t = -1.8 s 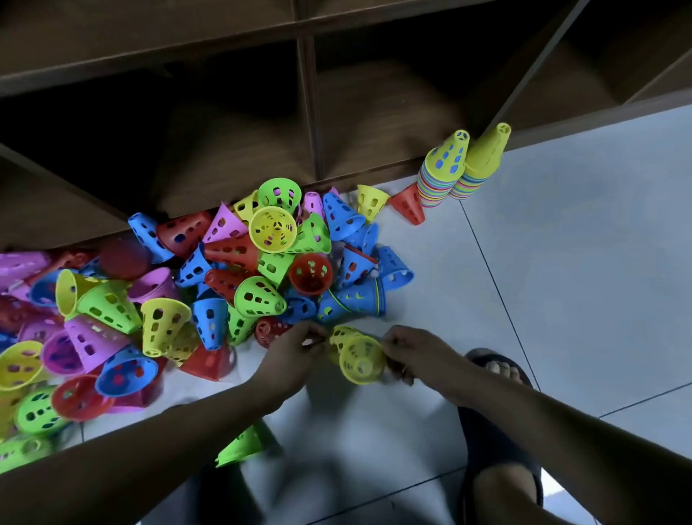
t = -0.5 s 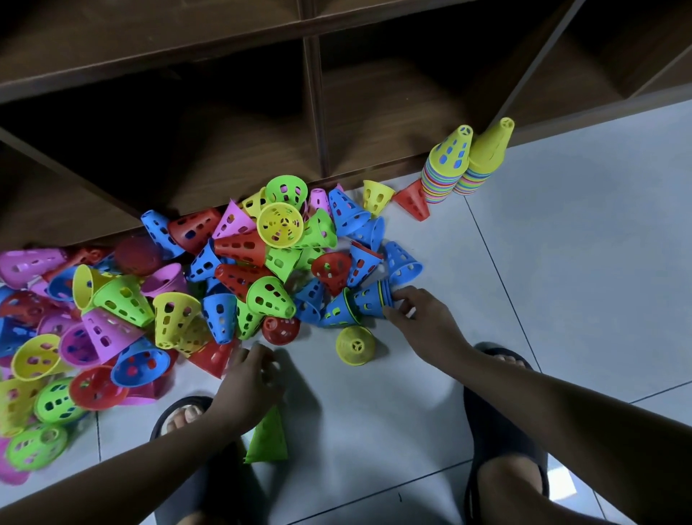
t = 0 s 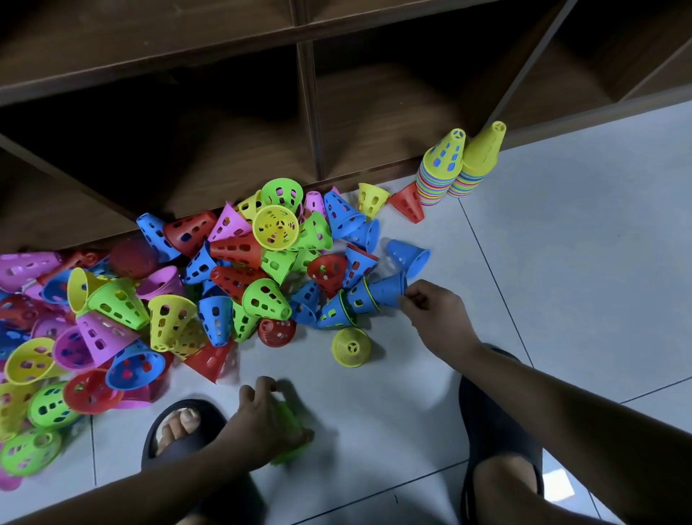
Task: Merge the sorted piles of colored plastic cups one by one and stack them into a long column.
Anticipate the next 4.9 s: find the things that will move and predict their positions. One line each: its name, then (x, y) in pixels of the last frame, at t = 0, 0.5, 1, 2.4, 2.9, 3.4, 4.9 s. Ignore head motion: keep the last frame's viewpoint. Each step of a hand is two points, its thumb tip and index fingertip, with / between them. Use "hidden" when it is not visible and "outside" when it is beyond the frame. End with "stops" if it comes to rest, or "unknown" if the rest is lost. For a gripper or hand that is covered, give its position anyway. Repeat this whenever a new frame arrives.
green plastic cup: (287, 429) (295, 387) (313, 349) (353, 349) (353, 349) hidden hidden
blue plastic cup: (389, 290) (380, 308) (360, 352) hidden hidden hidden hidden
green plastic cup: hidden hidden hidden (329, 511) (357, 407) (366, 341) hidden
blue plastic cup: (408, 257) (408, 257) (408, 257) (408, 257) (399, 282) (398, 286) (350, 344)
left hand: (312, 434)/(279, 385) (315, 407)/(292, 355) (320, 353)/(299, 316) (338, 520)/(358, 476) (344, 414)/(344, 410) (335, 339)/(341, 342) (334, 322)/(350, 307)
right hand: (402, 300)/(408, 310) (407, 309)/(407, 325) (385, 346)/(384, 363) (407, 299)/(399, 258) (412, 287)/(404, 274) (424, 284)/(418, 282) (390, 318)/(376, 306)

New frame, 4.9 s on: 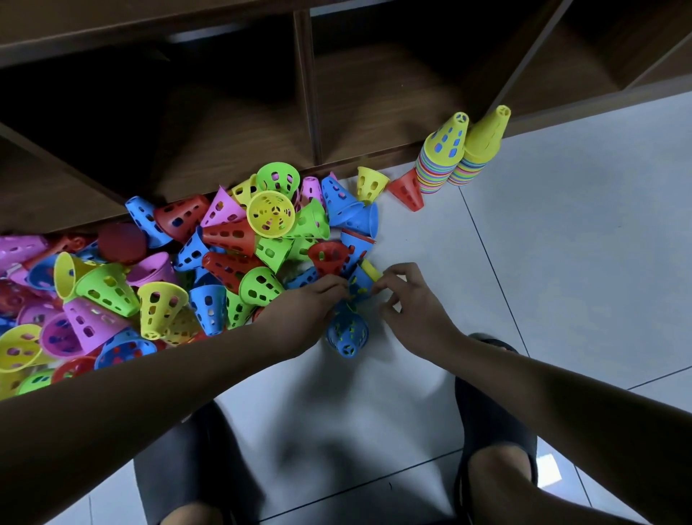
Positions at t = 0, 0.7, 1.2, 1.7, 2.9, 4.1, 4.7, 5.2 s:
yellow plastic cup: (371, 271) (396, 273) (399, 278) (374, 309) (348, 333) hidden hidden hidden
blue cup with green cup inside: hidden (339, 293) (349, 278) (346, 332) hidden hidden hidden hidden
green plastic cup: (261, 286) (261, 286) (261, 286) (261, 286) (262, 305) (336, 326) hidden hidden
blue plastic cup: (360, 281) (360, 281) (360, 281) (360, 281) (360, 281) (369, 275) (346, 333) (346, 335)
left hand: (330, 310)/(347, 296) (333, 286)/(334, 287) (326, 266)/(327, 266) (318, 318)/(327, 326) (263, 305)/(259, 293) (321, 321)/(330, 320) (312, 314)/(311, 309) (298, 290)/(302, 282)
right hand: (388, 307)/(374, 295) (408, 280)/(407, 278) (426, 278)/(425, 268) (393, 300)/(384, 298) (376, 318)/(373, 315) (400, 280)/(397, 274) (375, 321)/(374, 317) (393, 259)/(374, 249)

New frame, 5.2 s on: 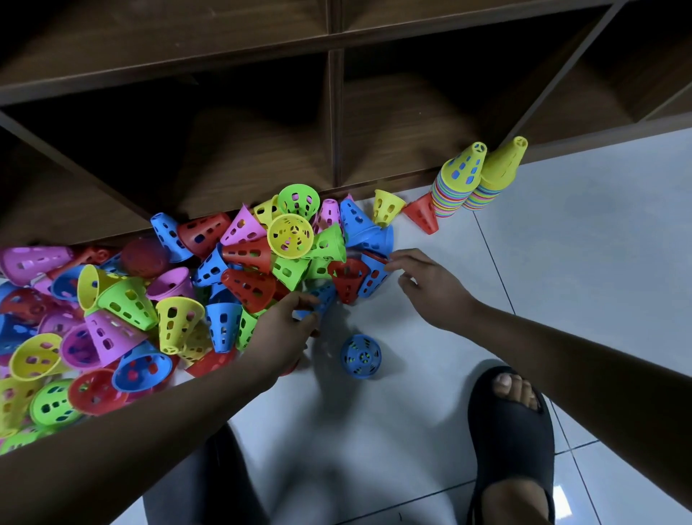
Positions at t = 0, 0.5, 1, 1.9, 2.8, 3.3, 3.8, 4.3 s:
blue plastic cup: (320, 298) (340, 312) (365, 329) (348, 356) hidden hidden hidden hidden
red plastic cup: (375, 257) (393, 276) (406, 298) (375, 360) (361, 356) (361, 356) (361, 356) hidden
blue plastic cup: (373, 275) (381, 286) (377, 304) (377, 304) (377, 304) (400, 319) (413, 299) (376, 347)
red plastic cup: (347, 278) (347, 278) (347, 278) (347, 278) (366, 285) (359, 312) (367, 307) (372, 372)
left hand: (314, 310)/(318, 302) (317, 322)/(320, 320) (334, 323)/(334, 310) (336, 349)/(338, 343) (350, 300)/(366, 284) (343, 312)/(345, 309) (328, 299)/(331, 296) (342, 345)/(343, 340)
right hand: (408, 282)/(389, 271) (405, 293)/(394, 288) (420, 304)/(422, 302) (397, 341)/(391, 340) (401, 328)/(390, 317) (413, 325)/(417, 324) (439, 299)/(438, 299) (400, 338)/(393, 332)

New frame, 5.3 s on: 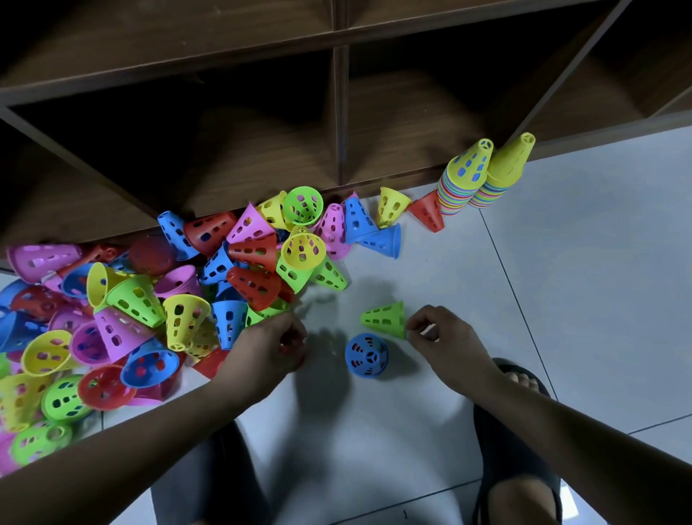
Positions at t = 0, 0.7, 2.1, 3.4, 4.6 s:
green plastic cup: (385, 318) (381, 304) hidden hidden hidden
red plastic cup: (290, 344) (282, 361) (372, 355) (362, 311) (362, 311)
red plastic cup: (426, 211) (426, 211) (426, 211) (424, 208) (423, 274)
blue plastic cup: (358, 220) (358, 220) (358, 220) (356, 209) (380, 251)
left hand: (298, 350)/(301, 340) (287, 375)/(286, 342) (361, 372)/(366, 333) (366, 262)/(362, 223) (361, 244)/(358, 241)
right hand: (413, 335)/(410, 331) (410, 329)/(395, 318) (383, 367)/(387, 355) (437, 221)/(433, 206) (449, 267)/(455, 276)

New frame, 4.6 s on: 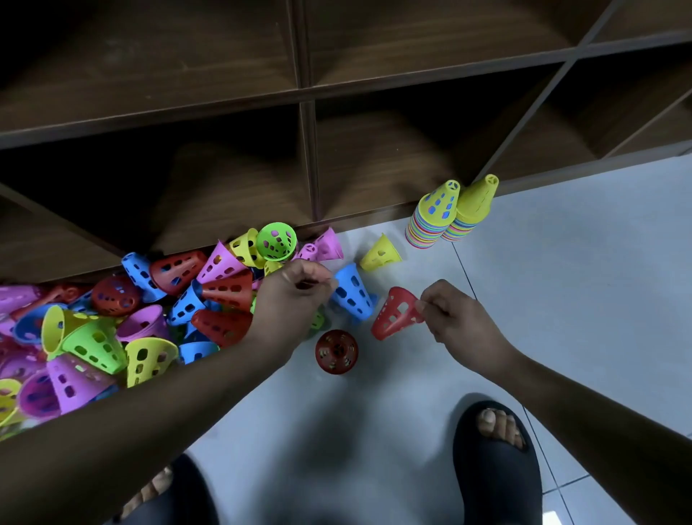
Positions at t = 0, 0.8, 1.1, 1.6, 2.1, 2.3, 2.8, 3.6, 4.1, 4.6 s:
red plastic cup: (396, 313) (366, 343) (346, 354) (336, 352) (336, 352) (336, 352) (336, 352) hidden hidden hidden
blue plastic cup: (353, 291) (329, 355) (322, 352) hidden hidden hidden hidden hidden hidden hidden
blue plastic cup: (370, 303) (370, 303) (370, 303) (370, 303) (370, 303) (328, 307) (362, 308) (341, 354) stops
yellow plastic cup: (277, 289) (277, 289) (277, 289) (277, 289) (281, 290) (282, 294) (320, 307) (321, 342) hidden hidden
left hand: (333, 284)/(330, 281) (310, 338)/(319, 341) (313, 349)/(317, 349) (277, 308)/(268, 301) (271, 286)/(270, 278) (269, 288)/(272, 287) (288, 305)/(291, 302) (311, 348)/(309, 342) (240, 298)/(239, 291) (220, 305)/(207, 278)
right hand: (422, 305)/(427, 314) (386, 339)/(386, 339) (370, 343)/(373, 353) (369, 332)/(366, 321) (362, 328)/(352, 300) (362, 325)/(352, 299) (395, 311)/(393, 307) (371, 341)/(369, 336) (386, 299)/(379, 294) (397, 274)/(387, 261)

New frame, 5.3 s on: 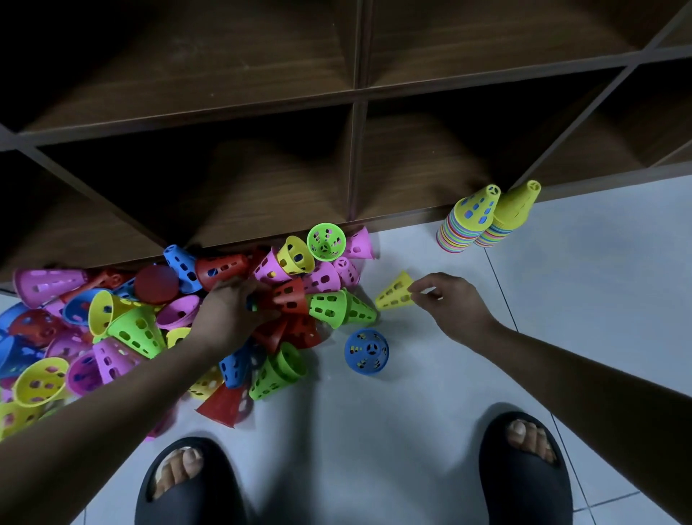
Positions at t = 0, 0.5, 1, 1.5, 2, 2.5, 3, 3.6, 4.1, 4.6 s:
yellow plastic cup: (396, 292) (387, 318) (378, 362) hidden hidden hidden hidden hidden hidden hidden
red plastic cup: (284, 297) (293, 292) (355, 335) (368, 354) (368, 354) (368, 354) (368, 354) (368, 354) hidden hidden
green plastic cup: (360, 311) (360, 311) (360, 311) (360, 311) (349, 317) (372, 321) (405, 312) (402, 330) (368, 350) (368, 350)
green plastic cup: (287, 364) (287, 364) (287, 364) (287, 366) (287, 368) (298, 368) (334, 312) (365, 343) hidden hidden
left hand: (275, 313)/(269, 290) (275, 301)/(266, 287) (332, 344)/(335, 317) (334, 372)/(339, 346) (291, 382)/(299, 362) (298, 366)/(303, 358) (302, 304)/(305, 310) (337, 330)/(345, 340) (313, 344)/(315, 339) (293, 344)/(293, 333)
right hand: (417, 296)/(413, 294) (413, 321)/(408, 313) (392, 361)/(392, 350) (405, 335)/(399, 330) (376, 319)/(350, 322) (399, 321)/(370, 312) (427, 301)/(424, 305) (411, 333)/(402, 327) (394, 332)/(390, 332) (363, 315)/(337, 302)

